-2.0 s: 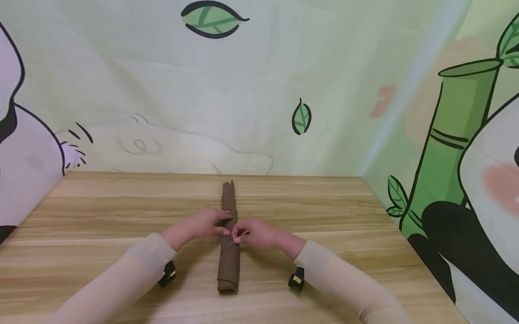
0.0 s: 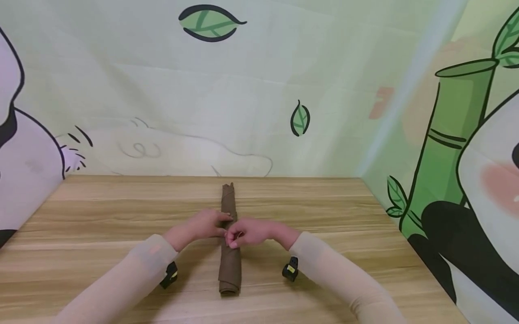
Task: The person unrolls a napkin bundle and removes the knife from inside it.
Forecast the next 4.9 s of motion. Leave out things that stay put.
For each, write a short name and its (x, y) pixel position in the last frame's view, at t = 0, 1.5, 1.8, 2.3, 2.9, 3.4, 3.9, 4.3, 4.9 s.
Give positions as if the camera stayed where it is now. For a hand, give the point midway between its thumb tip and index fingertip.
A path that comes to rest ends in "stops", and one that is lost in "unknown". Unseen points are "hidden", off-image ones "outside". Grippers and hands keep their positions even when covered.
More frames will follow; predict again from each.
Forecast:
brown cloth napkin: (230, 248) (229, 251) (229, 251) (232, 246) (234, 247) (234, 248) (234, 245) (232, 244) (240, 244)
left hand: (230, 222) (231, 222) (230, 222) (231, 222) (231, 222) (231, 222) (235, 259) (241, 277) (242, 271)
right hand: (231, 240) (230, 245) (232, 246) (248, 245) (264, 257) (267, 263) (251, 253) (246, 258) (256, 257)

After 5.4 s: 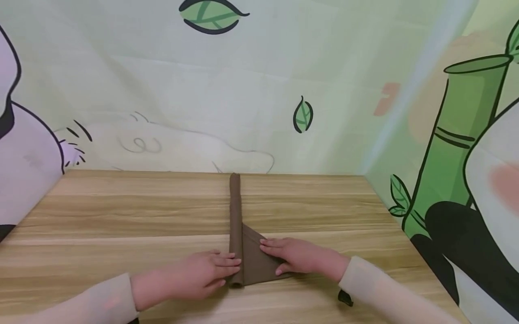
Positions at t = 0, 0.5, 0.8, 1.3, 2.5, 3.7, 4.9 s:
brown cloth napkin: (242, 242) (243, 242) (243, 243) (248, 242) (247, 243) (252, 243) (253, 243)
left hand: (234, 265) (233, 263) (244, 272) (245, 273) (245, 270) (228, 264) (234, 264)
right hand: (265, 252) (263, 247) (250, 244) (259, 245) (253, 240) (266, 241) (257, 239)

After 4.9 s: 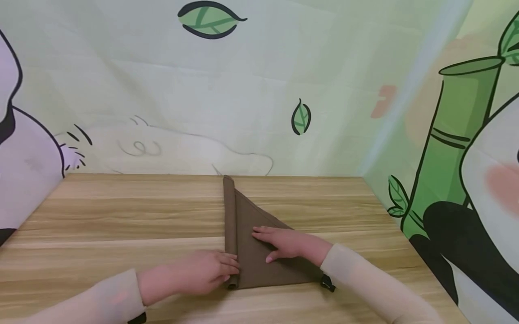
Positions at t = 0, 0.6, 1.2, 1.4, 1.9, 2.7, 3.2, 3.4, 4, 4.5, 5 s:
brown cloth napkin: (252, 245) (254, 244) (255, 244) (256, 245) (260, 244) (261, 243) (261, 243) (263, 243) stops

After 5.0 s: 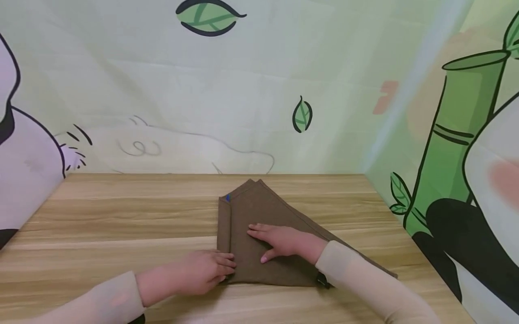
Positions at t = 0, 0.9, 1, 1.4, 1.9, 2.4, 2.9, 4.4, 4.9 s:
brown cloth napkin: (268, 240) (272, 241) (273, 240) (273, 239) (273, 239) (277, 239) stops
iridescent purple knife: (228, 198) (225, 201) (224, 201) (224, 201) (218, 202) (216, 207) (217, 207) (211, 213) (210, 214)
left hand: (230, 266) (225, 263) (228, 263) (230, 267) (222, 265) (215, 265) (225, 261) (209, 263) (219, 261)
right hand: (253, 240) (255, 238) (250, 237) (245, 242) (247, 243) (255, 242) (244, 240) (248, 240) (231, 238)

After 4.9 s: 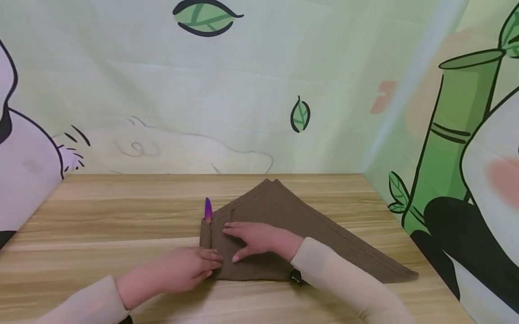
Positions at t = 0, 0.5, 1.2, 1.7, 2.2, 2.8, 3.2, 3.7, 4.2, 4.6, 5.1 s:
brown cloth napkin: (279, 237) (279, 236) (292, 237) stops
iridescent purple knife: (208, 214) (208, 214) (215, 220) (215, 222) (213, 221) (207, 228) (206, 230) (205, 230) (199, 231) stops
left hand: (217, 261) (211, 264) (211, 263) (221, 260) (214, 262) (208, 262) (217, 263) (206, 262) (198, 261) (194, 261) (202, 263)

